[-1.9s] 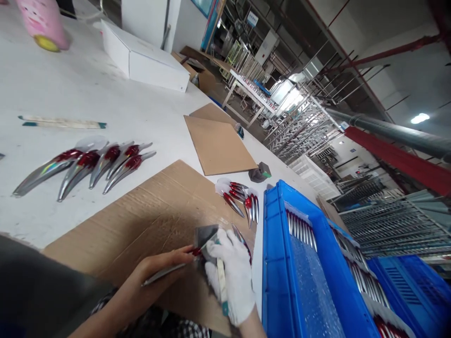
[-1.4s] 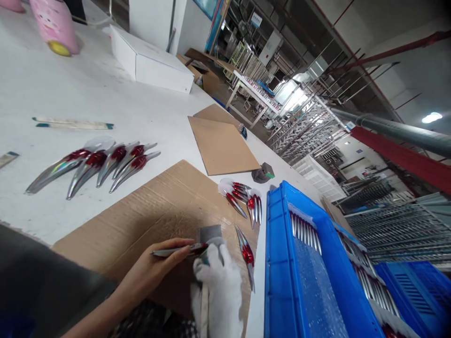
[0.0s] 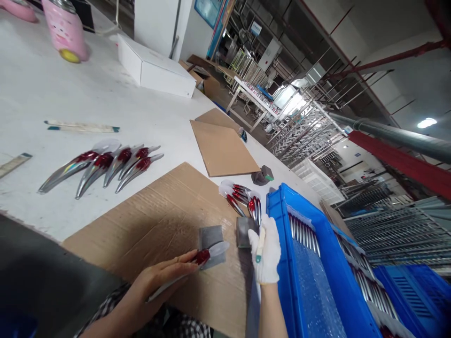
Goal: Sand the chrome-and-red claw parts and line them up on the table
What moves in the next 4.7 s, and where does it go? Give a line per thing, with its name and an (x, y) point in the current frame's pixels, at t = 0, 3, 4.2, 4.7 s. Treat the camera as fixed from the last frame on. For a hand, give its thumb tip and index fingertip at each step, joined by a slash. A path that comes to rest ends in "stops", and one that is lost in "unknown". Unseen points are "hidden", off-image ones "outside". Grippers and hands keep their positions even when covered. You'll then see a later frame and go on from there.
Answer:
chrome-and-red claw part: (190, 266) (189, 263) (187, 258) (188, 254)
teal-tipped sanding stick: (261, 242) (258, 248) (225, 260) (233, 258)
gray-and-green sanding sponge: (245, 232) (240, 228) (225, 238) (232, 241)
left hand: (185, 280)/(200, 269) (186, 266)/(194, 265) (187, 257)/(195, 257) (191, 258)/(196, 255)
right hand: (259, 222)/(260, 216) (238, 231)/(235, 220) (227, 257)/(219, 236) (229, 250)/(223, 238)

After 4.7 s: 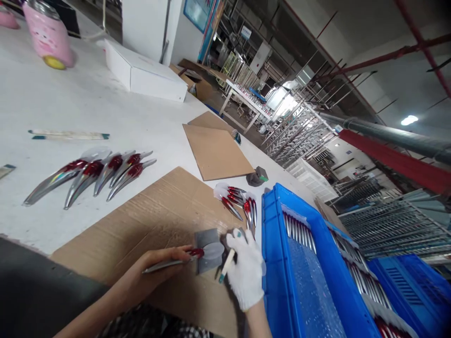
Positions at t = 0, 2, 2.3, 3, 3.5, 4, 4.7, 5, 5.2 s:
chrome-and-red claw part: (185, 259) hidden (121, 171) stops
chrome-and-red claw part: hidden hidden (199, 259) (187, 258) (187, 257) (188, 255) (187, 245) stops
teal-tipped sanding stick: (228, 260) hidden (230, 280) (219, 269) (218, 268) (209, 312) (206, 262) (205, 259) (219, 272)
gray-and-green sanding sponge: (227, 243) hidden (230, 260) (219, 248) (219, 247) (201, 281) (206, 234) (203, 233) (213, 246)

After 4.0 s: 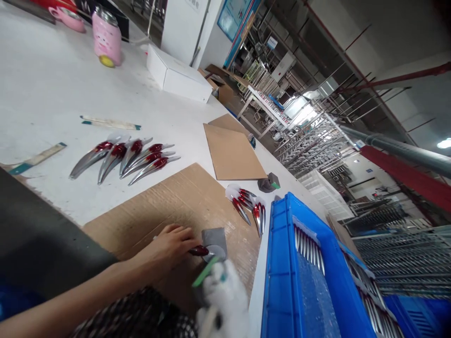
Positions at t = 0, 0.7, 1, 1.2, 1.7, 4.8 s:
chrome-and-red claw part: (196, 250) (195, 239) (195, 239) (196, 241) (199, 252) hidden
teal-tipped sanding stick: (211, 312) (212, 260) (212, 256) (224, 273) (252, 311) (237, 257)
gray-and-green sanding sponge: (205, 278) (215, 232) (213, 230) (221, 245) (248, 279) (258, 259)
left hand: (192, 249)/(201, 250) (194, 239)/(201, 241) (194, 239)/(199, 242) (195, 240)/(198, 243) (199, 251)/(203, 253) unknown
right hand: (200, 291)/(205, 267) (216, 260)/(211, 244) (214, 256)/(209, 243) (218, 255)/(214, 242) (251, 297)/(251, 278) (224, 251)/(215, 265)

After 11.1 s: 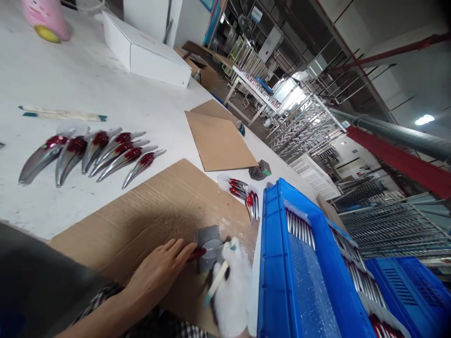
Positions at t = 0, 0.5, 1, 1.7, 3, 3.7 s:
chrome-and-red claw part: (195, 253) (190, 237) (190, 238) (187, 239) (186, 266) (181, 262)
teal-tipped sanding stick: (219, 276) (231, 295) (212, 261) (200, 248) (217, 276) (212, 291)
gray-and-green sanding sponge: (221, 254) (231, 261) (206, 235) (198, 222) (214, 244) (207, 252)
left hand: (180, 258)/(193, 248) (185, 234)/(196, 237) (183, 231)/(194, 231) (182, 232)/(193, 230) (182, 276)/(196, 270) (187, 267)/(197, 260)
right hand: (213, 270)/(214, 249) (233, 279)/(233, 260) (209, 249)/(203, 238) (204, 240)/(195, 235) (217, 258)/(213, 245) (223, 256)/(219, 240)

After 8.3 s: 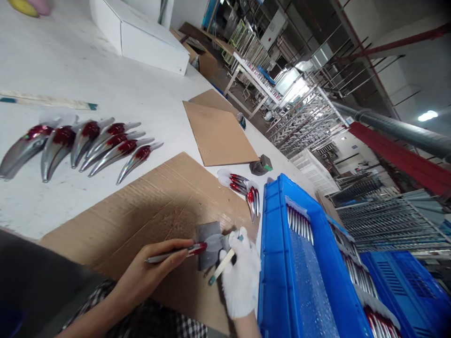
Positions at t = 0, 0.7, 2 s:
teal-tipped sanding stick: (225, 262) (206, 290) (231, 265)
gray-and-green sanding sponge: (228, 241) (210, 251) (249, 240)
left hand: (190, 250)/(195, 246) (192, 253)/(195, 249) (188, 240)/(192, 244)
right hand: (221, 259)/(219, 243) (215, 263)/(212, 255) (217, 242)/(220, 232)

